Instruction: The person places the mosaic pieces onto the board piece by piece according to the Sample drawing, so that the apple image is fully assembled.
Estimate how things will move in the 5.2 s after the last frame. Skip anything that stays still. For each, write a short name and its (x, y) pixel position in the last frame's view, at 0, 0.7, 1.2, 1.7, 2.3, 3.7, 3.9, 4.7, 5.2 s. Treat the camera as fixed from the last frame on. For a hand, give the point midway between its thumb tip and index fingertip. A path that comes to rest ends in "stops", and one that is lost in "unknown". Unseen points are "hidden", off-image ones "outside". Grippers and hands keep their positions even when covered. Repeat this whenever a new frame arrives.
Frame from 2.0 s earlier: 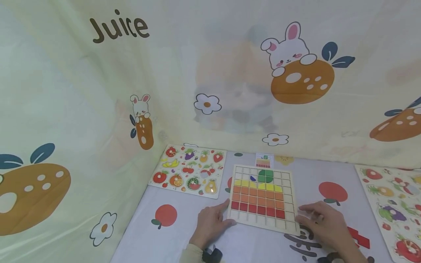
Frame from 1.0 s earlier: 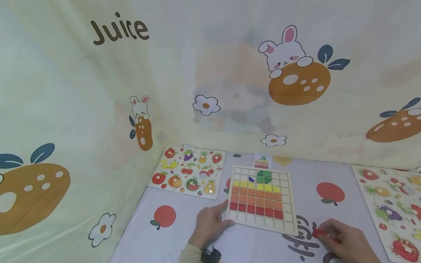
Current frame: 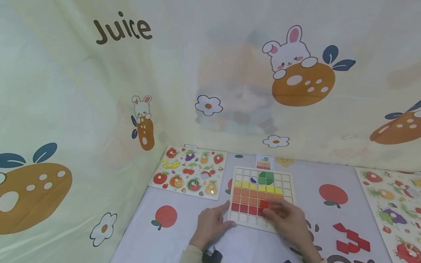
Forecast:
red square mosaic piece: (264, 205) (235, 215) (234, 215) (234, 215) (234, 215) (321, 235) stops
red quarter-circle mosaic piece: (339, 227) (339, 227) (339, 227) (339, 227) (339, 227) hidden (339, 227) (326, 210) (292, 200)
right hand: (269, 203) (241, 214) (240, 214) (241, 213) (242, 214) (327, 223) (339, 222) (329, 206) (298, 194)

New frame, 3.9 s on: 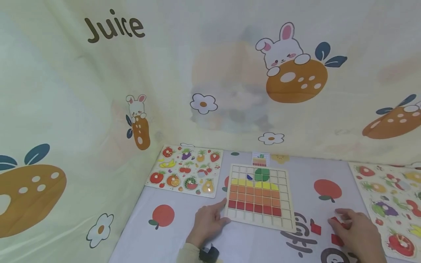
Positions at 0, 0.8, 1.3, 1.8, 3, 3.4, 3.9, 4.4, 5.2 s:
red quarter-circle mosaic piece: (334, 221) (320, 205) (287, 196) (257, 200) (232, 213) stops
right hand: (333, 216) (324, 201) (293, 190) (262, 198) (237, 211) (236, 210) (236, 209) (289, 209) (313, 220)

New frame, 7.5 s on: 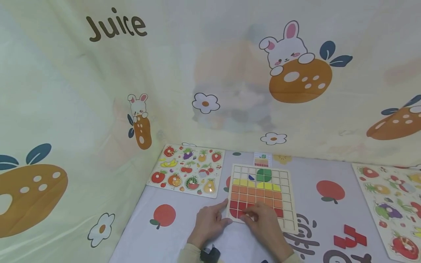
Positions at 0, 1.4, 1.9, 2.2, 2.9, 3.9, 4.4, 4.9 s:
red square mosaic piece: (339, 242) hidden (331, 223) (305, 215) (265, 211) (251, 216) stops

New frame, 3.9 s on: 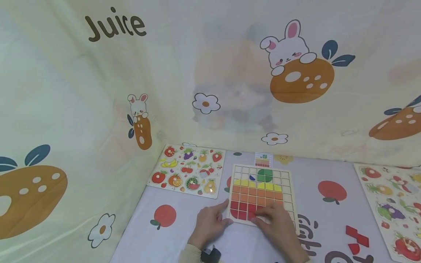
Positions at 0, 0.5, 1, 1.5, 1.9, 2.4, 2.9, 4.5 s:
red square mosaic piece: (351, 232) (351, 232) (351, 232) (351, 232) (349, 231) (336, 218) (303, 207) (260, 218)
right hand: (259, 214) (258, 213) (264, 213) (347, 229) (355, 235) (339, 210) (307, 204) (267, 216)

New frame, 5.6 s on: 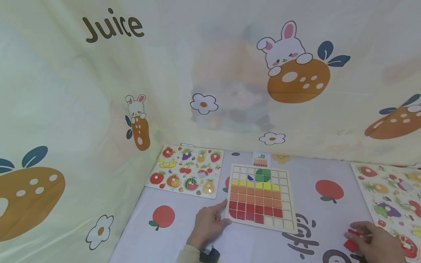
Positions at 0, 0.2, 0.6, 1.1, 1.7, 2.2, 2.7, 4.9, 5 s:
red square mosaic piece: (354, 233) (352, 231) (343, 221) (318, 210) (284, 214) (271, 220) stops
red quarter-circle mosaic piece: (350, 245) (350, 245) (350, 245) (350, 245) (350, 245) (350, 245) (350, 245) (345, 244) (342, 239)
right hand: (352, 233) (348, 232) (350, 215) (322, 205) (288, 211) (274, 218) (274, 217) (341, 242) (337, 236)

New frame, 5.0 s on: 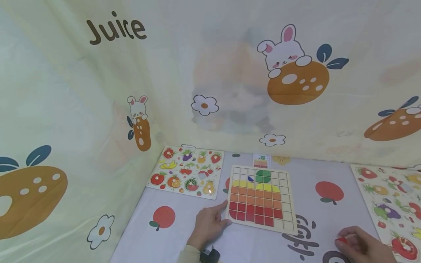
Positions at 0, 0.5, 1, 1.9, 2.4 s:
red quarter-circle mosaic piece: (342, 240) (312, 220) (289, 218) (278, 222) (278, 222)
right hand: (337, 237) (315, 217) (292, 216) (282, 218) (284, 218)

